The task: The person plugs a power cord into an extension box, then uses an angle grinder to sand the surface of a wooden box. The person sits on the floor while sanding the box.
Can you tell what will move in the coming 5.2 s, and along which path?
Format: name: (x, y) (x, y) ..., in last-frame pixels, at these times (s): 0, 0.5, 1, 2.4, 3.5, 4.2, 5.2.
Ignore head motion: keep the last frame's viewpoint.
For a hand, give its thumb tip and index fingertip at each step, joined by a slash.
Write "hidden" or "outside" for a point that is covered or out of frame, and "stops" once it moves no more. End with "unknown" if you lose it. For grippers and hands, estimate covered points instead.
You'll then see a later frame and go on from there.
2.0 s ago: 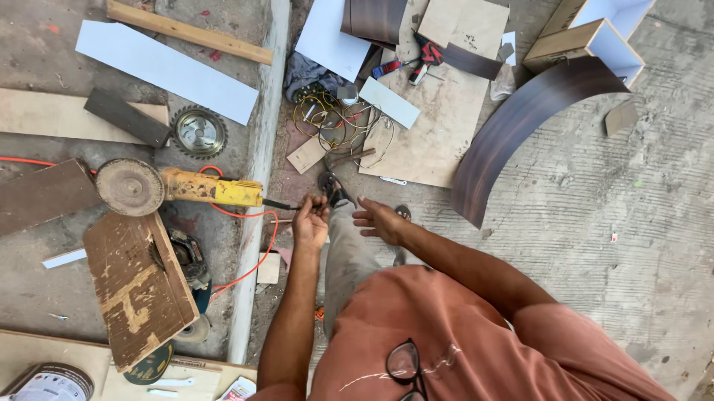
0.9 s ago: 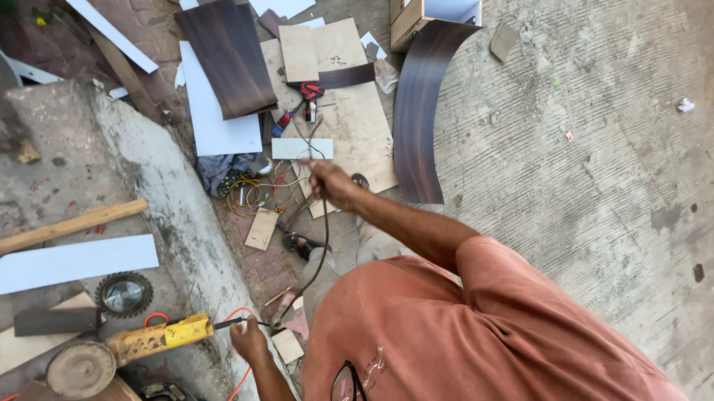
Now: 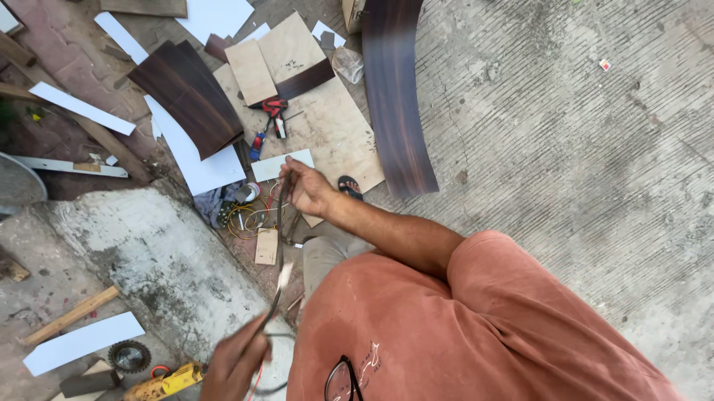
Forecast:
spliced black and yellow power cord: (280, 239) (277, 208) (245, 252) (258, 267) (274, 223) (311, 196) (317, 92)
left hand: (267, 318)/(271, 292) (121, 355)/(94, 354) (233, 226)/(241, 211) outside (158, 368)/(144, 370) (193, 309)/(197, 306) (295, 49)/(313, 51)
right hand: (283, 150)/(280, 161) (339, 115)/(335, 111) (276, 285)/(259, 276) (383, 40)/(373, 53) (385, 98)/(379, 102) (450, 69)/(443, 73) (323, 106)/(317, 118)

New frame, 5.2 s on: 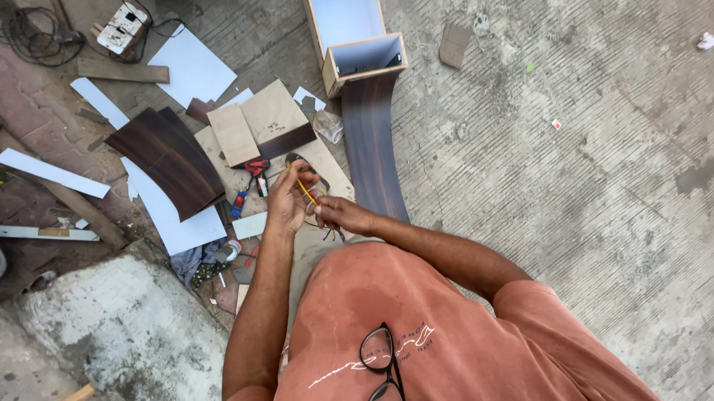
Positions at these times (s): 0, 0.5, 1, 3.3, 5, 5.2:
spliced black and yellow power cord: (307, 194) (260, 175) (285, 137) (291, 156) (304, 152) (303, 161)
left hand: (287, 160)/(303, 156) (192, 132)/(205, 135) (310, 151)/(309, 155) (315, 186)/(312, 186) (310, 198)/(309, 196) (311, 204)/(310, 202)
right hand: (313, 205)/(306, 214) (295, 184)/(289, 165) (358, 78)/(351, 70) (350, 23)/(353, 40) unknown

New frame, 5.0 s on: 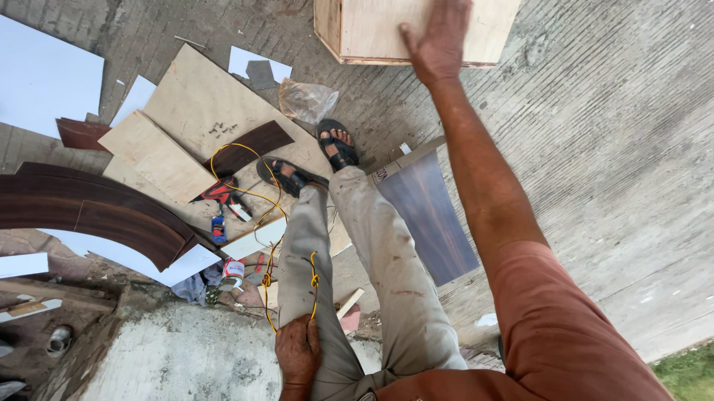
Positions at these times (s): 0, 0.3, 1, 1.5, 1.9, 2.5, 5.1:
spliced black and yellow power cord: (279, 217) (282, 227) (276, 229) (231, 335) outside outside hidden
left hand: (313, 317)/(310, 313) (317, 320)/(313, 316) (320, 309)/(317, 304) (317, 345)/(310, 332) (250, 397)/(245, 377) outside unknown

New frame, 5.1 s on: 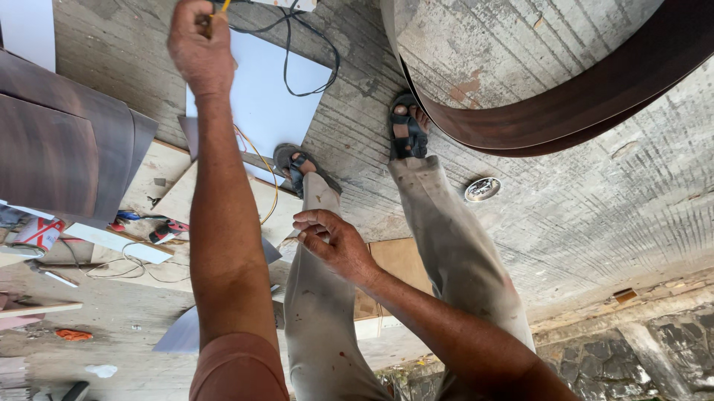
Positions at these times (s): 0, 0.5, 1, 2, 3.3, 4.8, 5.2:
spliced black and yellow power cord: hidden hidden (265, 132) (222, 206) (239, 197) (227, 202) (226, 201)
right hand: (291, 230)/(286, 210) (291, 227)/(287, 210) (299, 227)/(288, 211) (301, 218)/(291, 204) (292, 208)/(281, 194) (316, 204)/(306, 195) (317, 204)/(306, 196)

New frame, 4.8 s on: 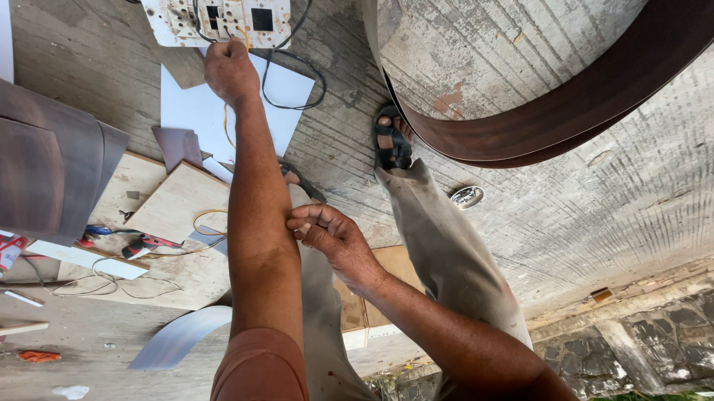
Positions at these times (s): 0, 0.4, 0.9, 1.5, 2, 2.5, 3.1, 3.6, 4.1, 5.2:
spliced black and yellow power cord: (206, 214) (205, 213) (206, 213) (206, 214) (211, 214) (224, 211) stops
left hand: (228, 12)/(236, 30) (223, 7)/(228, 29) (227, 14)/(237, 44) (231, 7)/(239, 34) (220, 36)/(190, 37) outside/(275, 393) outside outside outside outside
right hand: (299, 223)/(287, 212) (299, 223)/(288, 214) (300, 223)/(288, 214) (300, 224)/(288, 215) (287, 211)/(276, 197) outside/(365, 383) outside outside unknown

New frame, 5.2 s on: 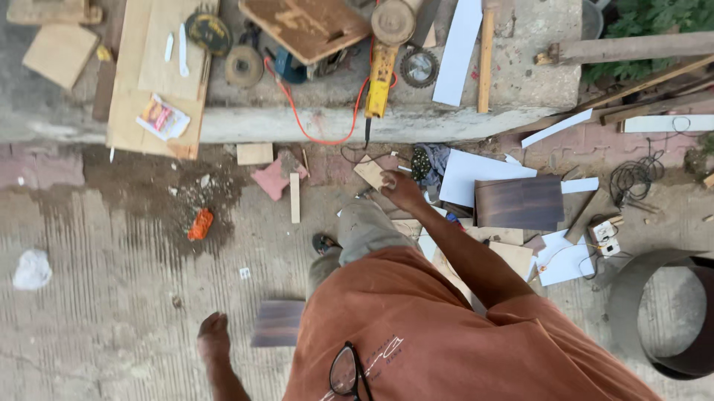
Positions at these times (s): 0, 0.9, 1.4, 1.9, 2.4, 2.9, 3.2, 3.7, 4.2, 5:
yellow angle grinder: (384, 61) (393, 70) (401, 164) (438, 312) (470, 394) outside outside outside outside outside
left hand: (230, 303)/(224, 300) (265, 175)/(263, 169) (335, 213)/(353, 186) (360, 273)/(371, 262) (393, 342)/(403, 325) outside/(435, 393) (453, 394)/(453, 384) outside/(481, 393) outside outside/(552, 395)
right hand: (373, 183)/(377, 164) (374, 79)/(391, 74) (353, 173)/(389, 158) (416, 298)/(438, 296) (454, 384)/(470, 377) outside outside outside outside outside

